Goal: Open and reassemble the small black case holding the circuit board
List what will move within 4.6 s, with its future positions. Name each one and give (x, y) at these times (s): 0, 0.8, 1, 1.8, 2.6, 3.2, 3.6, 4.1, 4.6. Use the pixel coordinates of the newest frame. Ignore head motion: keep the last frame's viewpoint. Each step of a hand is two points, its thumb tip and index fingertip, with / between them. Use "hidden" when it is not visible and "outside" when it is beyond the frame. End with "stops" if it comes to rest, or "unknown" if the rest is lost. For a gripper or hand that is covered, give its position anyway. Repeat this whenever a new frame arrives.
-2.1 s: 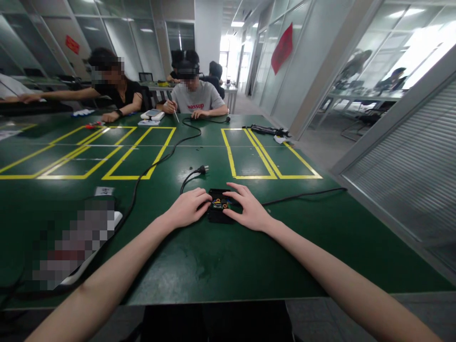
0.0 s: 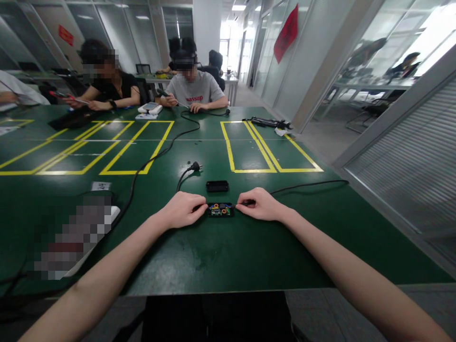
black plastic case lid: (217, 186) (217, 186) (217, 186) (219, 189) (220, 191) (220, 192) (220, 193) (222, 199) (224, 201)
left hand: (206, 206)/(198, 214) (205, 211)/(210, 212) (206, 211)/(206, 216) (216, 213)/(215, 180) (214, 211)/(215, 186) (214, 211)/(216, 184) (214, 212)/(217, 189) (214, 211)/(217, 202) (215, 206)/(216, 201)
right hand: (235, 207)/(241, 211) (232, 207)/(225, 205) (232, 207)/(225, 204) (230, 193)/(223, 192) (231, 196)/(223, 187) (230, 196)/(223, 188) (230, 196)/(225, 190) (230, 206)/(225, 201) (226, 209)/(221, 201)

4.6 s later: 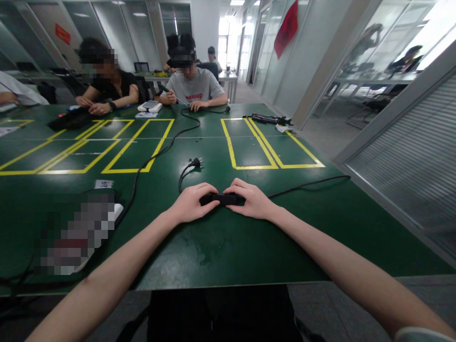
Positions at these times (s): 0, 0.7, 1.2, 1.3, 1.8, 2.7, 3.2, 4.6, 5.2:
black plastic case lid: (227, 198) (220, 198) (221, 195) (224, 195) (225, 198) (229, 201) (230, 202) (325, 147) (309, 164)
black plastic case base: (227, 202) (220, 205) (223, 202) (225, 202) (226, 203) (230, 207) (230, 206) (325, 151) (299, 162)
left hand: (218, 202)/(218, 198) (223, 206)/(220, 197) (221, 201)/(220, 194) (221, 203)/(220, 194) (223, 206)/(220, 201) (226, 209)/(229, 196) (225, 207)/(222, 200) (221, 202)/(227, 195) (220, 203)/(227, 196)
right hand: (228, 205)/(223, 197) (227, 206)/(223, 202) (228, 204)/(229, 198) (227, 204)/(227, 194) (227, 202)/(233, 201) (229, 192)/(234, 202) (229, 211)/(233, 204) (319, 152)/(326, 149) (298, 164)/(304, 162)

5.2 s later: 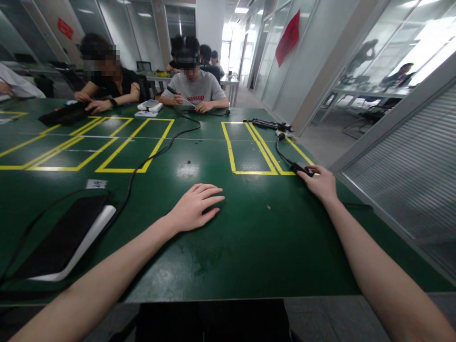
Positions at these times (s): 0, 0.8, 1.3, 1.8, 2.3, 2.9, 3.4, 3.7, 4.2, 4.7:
circuit board with attached power cord: hidden hidden hidden hidden hidden hidden (233, 203) (218, 224) (220, 226) (219, 221)
black plastic case base: (299, 169) hidden hidden hidden hidden hidden (228, 214) (216, 227) stops
left hand: (218, 208)/(225, 201) (214, 208)/(216, 192) (161, 191)/(140, 177) (206, 198)/(202, 188) (211, 201)/(210, 194) (212, 203)/(213, 197) (223, 225)/(226, 199) (225, 251)/(228, 212) (219, 248)/(230, 204) (221, 235)/(225, 197)

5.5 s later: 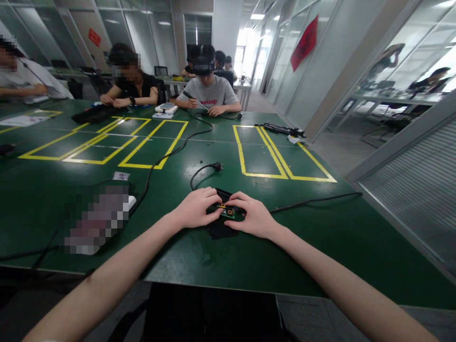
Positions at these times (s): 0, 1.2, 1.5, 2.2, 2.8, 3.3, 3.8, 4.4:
black plastic case lid: (223, 195) (223, 195) (223, 195) (223, 195) (223, 195) (223, 195) (226, 197) (228, 204)
left hand: (221, 210)/(219, 208) (216, 223)/(213, 220) (215, 214)/(213, 214) (215, 207)/(208, 213) (214, 208)/(215, 212) (216, 207)/(217, 210) (220, 221)/(224, 205) (222, 223)/(226, 201)
right hand: (225, 223)/(223, 208) (238, 220)/(236, 220) (238, 216)/(237, 216) (232, 205)/(239, 210) (235, 206)/(241, 214) (236, 205)/(236, 207) (234, 204)/(230, 204) (236, 210)/(234, 207)

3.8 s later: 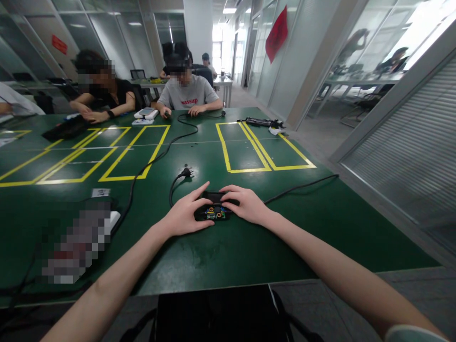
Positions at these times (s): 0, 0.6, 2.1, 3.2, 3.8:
black plastic case lid: (214, 198) (217, 205) (213, 206) (223, 205) (282, 151)
black plastic case base: (217, 218) (217, 218) (213, 211) (222, 212) (281, 155)
left hand: (211, 223)/(213, 206) (213, 224)/(214, 202) (218, 212)/(214, 206) (216, 215)/(221, 200) (216, 216)/(218, 213)
right hand: (223, 204)/(219, 204) (225, 209)/(222, 206) (221, 212)/(216, 206) (220, 213)/(219, 203) (279, 156)/(281, 149)

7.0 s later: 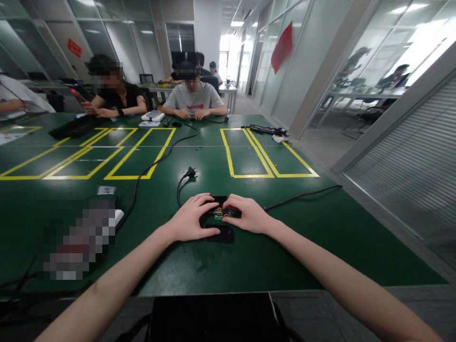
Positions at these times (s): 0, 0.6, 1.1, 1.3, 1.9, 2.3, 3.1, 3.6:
left hand: (218, 231)/(220, 206) (212, 211)/(212, 208) (208, 202)/(209, 207) (209, 208)/(209, 213) (210, 214)/(210, 217) (209, 214)/(208, 217) (208, 214)/(207, 218) (207, 218)/(207, 220)
right hand: (223, 220)/(223, 213) (225, 216)/(221, 210) (231, 205)/(229, 203) (235, 209)/(235, 212) (231, 212)/(231, 214) (229, 216)/(230, 215) (233, 214)/(233, 218) (234, 218)/(233, 220)

